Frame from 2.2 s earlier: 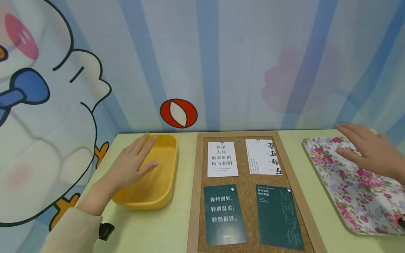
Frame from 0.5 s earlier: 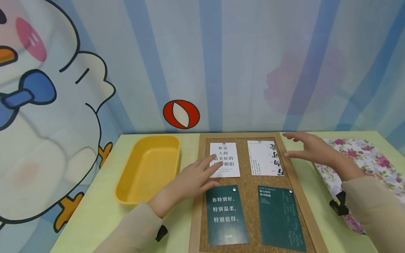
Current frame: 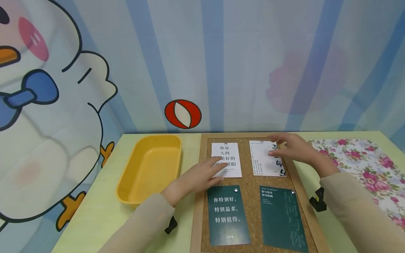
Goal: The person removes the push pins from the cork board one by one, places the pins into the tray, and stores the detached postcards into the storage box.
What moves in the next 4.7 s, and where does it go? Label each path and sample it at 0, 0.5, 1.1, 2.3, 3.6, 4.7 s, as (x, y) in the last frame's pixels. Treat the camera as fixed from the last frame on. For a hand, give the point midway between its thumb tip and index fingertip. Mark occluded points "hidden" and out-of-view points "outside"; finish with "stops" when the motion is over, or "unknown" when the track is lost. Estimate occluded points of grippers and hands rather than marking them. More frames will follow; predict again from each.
right hand: (262, 144) (249, 145) (240, 142) (227, 143) (223, 143) (224, 144)

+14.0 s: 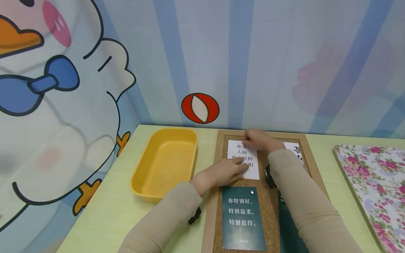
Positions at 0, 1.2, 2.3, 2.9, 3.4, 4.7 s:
small metal push pin: hidden (248, 138) (274, 143) (301, 147) (321, 151) (360, 158)
right hand: (240, 141) (244, 139) (268, 145) (292, 148) (313, 152) (348, 154)

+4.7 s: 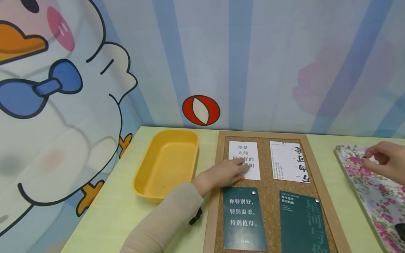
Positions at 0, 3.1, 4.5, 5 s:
left hand: (244, 169) (244, 169) (220, 157) (202, 152)

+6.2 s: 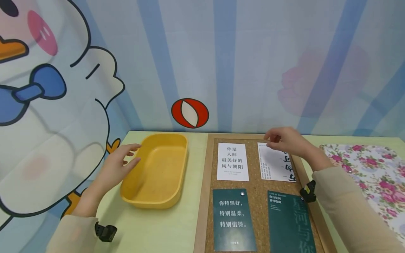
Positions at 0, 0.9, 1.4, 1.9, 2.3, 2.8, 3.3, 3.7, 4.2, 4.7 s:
left hand: (146, 151) (138, 158) stops
right hand: (260, 142) (247, 146) (243, 147) (242, 152) (239, 154) (235, 156) (235, 155) (234, 155) (240, 156) (241, 153)

